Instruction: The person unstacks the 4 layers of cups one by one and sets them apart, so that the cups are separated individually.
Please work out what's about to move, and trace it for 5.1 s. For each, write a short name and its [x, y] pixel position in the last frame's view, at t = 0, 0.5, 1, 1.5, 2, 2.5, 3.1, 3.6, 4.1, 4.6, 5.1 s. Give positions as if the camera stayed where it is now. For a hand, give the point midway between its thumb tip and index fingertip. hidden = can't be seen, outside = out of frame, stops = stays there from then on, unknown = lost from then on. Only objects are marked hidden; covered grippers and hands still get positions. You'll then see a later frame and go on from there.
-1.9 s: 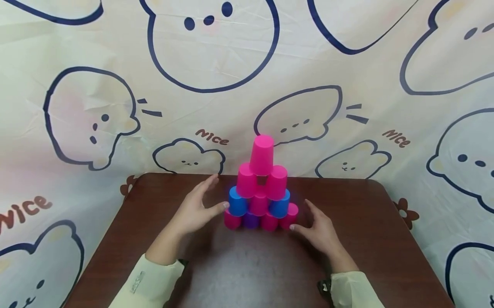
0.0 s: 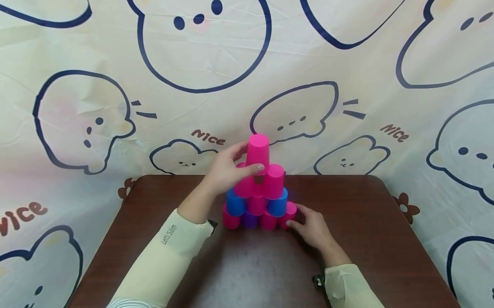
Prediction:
pink plastic cup: [258, 154] [257, 153] [238, 152] [219, 154] [206, 164] [195, 174] [186, 189] [183, 202] [180, 208] [179, 212] [180, 213]
left hand: [253, 154] [252, 154] [233, 152] [214, 155] [200, 165] [189, 175] [179, 189] [176, 201] [174, 207] stops

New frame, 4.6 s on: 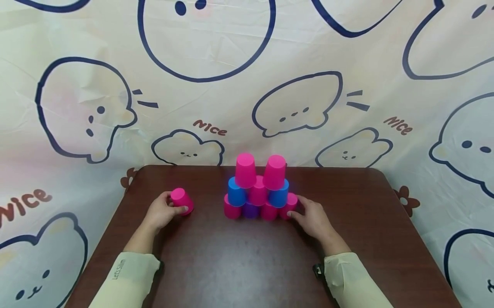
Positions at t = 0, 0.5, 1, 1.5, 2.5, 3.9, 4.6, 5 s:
pink plastic cup: [245, 170] [245, 170] [245, 170] [245, 170] [245, 170] [244, 169] [223, 169] [212, 170]
left hand: [176, 201] [177, 200] [177, 187] [192, 174] [232, 169] [240, 165] [217, 163] [206, 166]

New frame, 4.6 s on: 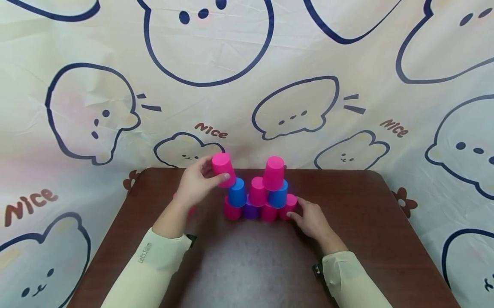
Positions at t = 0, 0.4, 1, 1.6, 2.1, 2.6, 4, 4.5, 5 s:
pink plastic cup: [224, 170] [213, 172] [195, 177] [178, 181] [166, 184] [157, 185] [151, 197] stops
left hand: [218, 165] [207, 168] [187, 172] [170, 175] [159, 177] [150, 180] [141, 193] stops

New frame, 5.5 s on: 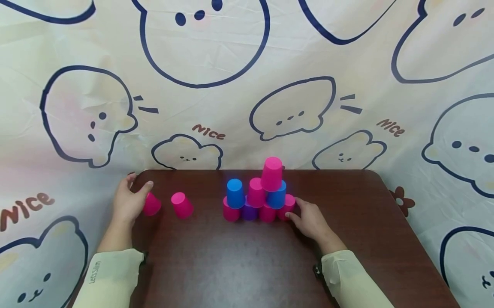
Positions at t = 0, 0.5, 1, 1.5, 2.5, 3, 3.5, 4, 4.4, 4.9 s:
left hand: [136, 177] [145, 168] [167, 161] [189, 158] [215, 158] [228, 160] [243, 165] [256, 166] [262, 167] [268, 167]

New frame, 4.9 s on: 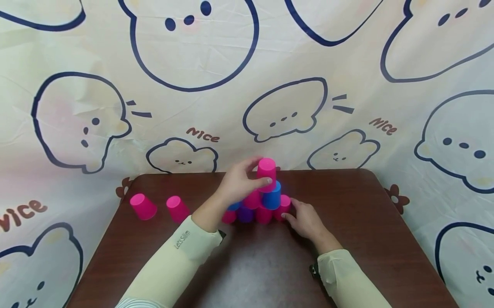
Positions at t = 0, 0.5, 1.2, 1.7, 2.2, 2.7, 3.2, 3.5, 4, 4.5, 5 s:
pink plastic cup: [266, 175] [267, 175] [252, 172] [235, 173] [218, 174] [196, 178] [181, 194] [176, 203] [170, 212] [167, 218] [162, 222]
left hand: [262, 169] [262, 168] [246, 165] [229, 165] [211, 165] [187, 170] [171, 187] [167, 196] [162, 204] [158, 211] [155, 215]

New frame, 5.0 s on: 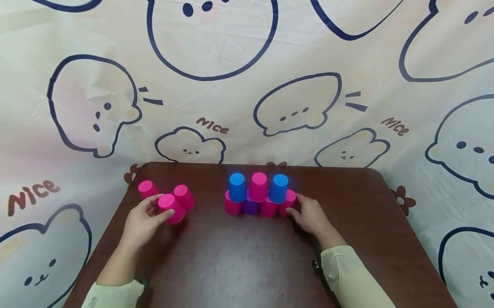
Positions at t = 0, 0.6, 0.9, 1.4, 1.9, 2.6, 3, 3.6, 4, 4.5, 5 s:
left hand: [163, 202] [157, 204] [156, 202] [156, 199] [152, 196] [161, 182] [176, 180] [197, 176] [207, 176] [219, 177] [229, 180]

